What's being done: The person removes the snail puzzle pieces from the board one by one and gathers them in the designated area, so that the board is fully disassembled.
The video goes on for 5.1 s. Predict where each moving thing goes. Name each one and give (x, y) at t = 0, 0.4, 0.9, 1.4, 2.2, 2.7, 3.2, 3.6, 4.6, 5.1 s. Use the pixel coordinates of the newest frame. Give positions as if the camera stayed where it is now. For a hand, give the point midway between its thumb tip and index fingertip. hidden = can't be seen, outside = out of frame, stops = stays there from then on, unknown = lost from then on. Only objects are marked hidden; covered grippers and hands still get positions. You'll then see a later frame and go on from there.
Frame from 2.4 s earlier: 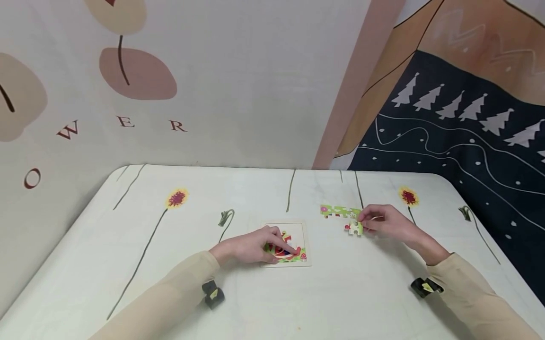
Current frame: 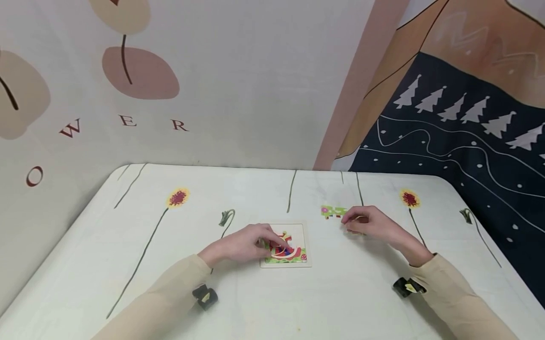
red and yellow patterned puzzle piece: (286, 237) (286, 237) (286, 237) (286, 237) (286, 238) (286, 237) (288, 236) (298, 235) (330, 227) (339, 227)
right hand: (338, 225) (326, 226) (312, 229) (293, 236) (281, 236) (282, 232) (285, 230) (298, 227) (328, 221) (337, 220)

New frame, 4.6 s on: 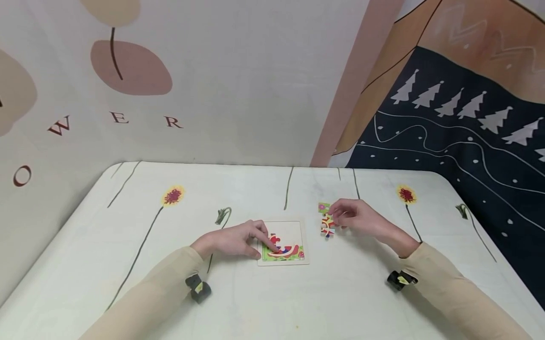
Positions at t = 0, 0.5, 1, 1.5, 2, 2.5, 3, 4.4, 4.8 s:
red and yellow patterned puzzle piece: (327, 225) (337, 224) (341, 222) stops
right hand: (325, 219) (334, 217) (337, 215) (336, 217) (336, 217) (327, 223) (306, 230) (270, 239) (269, 237)

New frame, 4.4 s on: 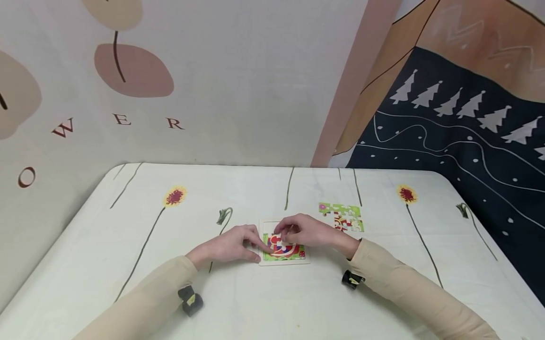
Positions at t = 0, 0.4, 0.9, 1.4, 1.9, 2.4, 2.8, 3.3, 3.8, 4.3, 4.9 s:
green-edged puzzle piece with round red patch: (271, 239) (271, 239) (271, 239) (273, 238) (285, 234) (300, 224) (314, 219) (323, 219) stops
right hand: (271, 239) (270, 237) (268, 236) (270, 234) (281, 229) (298, 219) (311, 214) (319, 215) stops

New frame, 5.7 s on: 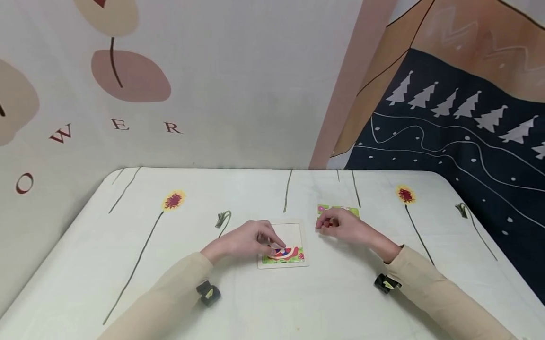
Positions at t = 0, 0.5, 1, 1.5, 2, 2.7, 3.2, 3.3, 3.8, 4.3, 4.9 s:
corner puzzle piece with snail tail and pink flower: (297, 254) (297, 254) (297, 254) (297, 254) (297, 254) (306, 251) (321, 249) (325, 248) (343, 246) (354, 243) (359, 240)
right hand: (312, 230) (303, 237) (294, 244) (293, 246) (292, 246) (301, 242) (318, 240) (322, 239) (339, 237) (350, 235) (355, 233)

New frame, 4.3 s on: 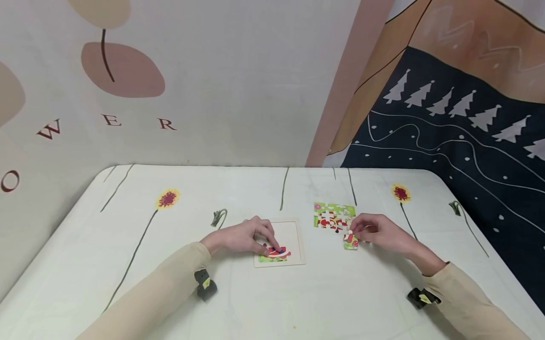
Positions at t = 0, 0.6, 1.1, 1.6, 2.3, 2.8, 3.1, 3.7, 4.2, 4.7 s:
left hand: (266, 254) (266, 254) (266, 254) (265, 253) (257, 247) stops
right hand: (347, 233) (351, 231) (351, 231) (348, 230) (319, 233) (296, 239) (286, 243) (278, 249) stops

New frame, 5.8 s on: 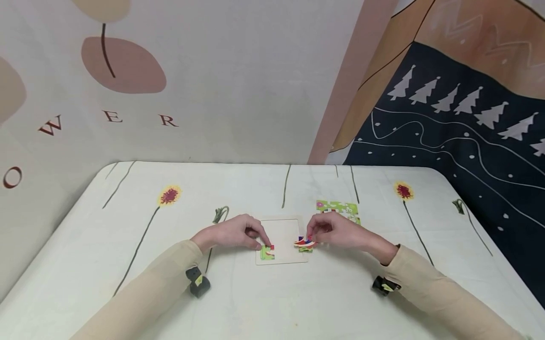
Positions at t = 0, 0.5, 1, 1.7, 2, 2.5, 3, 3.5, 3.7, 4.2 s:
puzzle piece with red, white and blue stripes: (305, 244) (322, 239) (333, 236) (340, 234) (339, 234) (340, 234) (340, 235) (340, 238) (340, 238) hidden
left hand: (257, 248) (257, 248) (257, 248) (257, 248) (257, 248) (257, 248) (258, 248) (257, 246) (257, 242) (253, 232)
right hand: (305, 239) (321, 233) (331, 230) (338, 230) (337, 230) (338, 231) (337, 232) (330, 230) (320, 231) (295, 233)

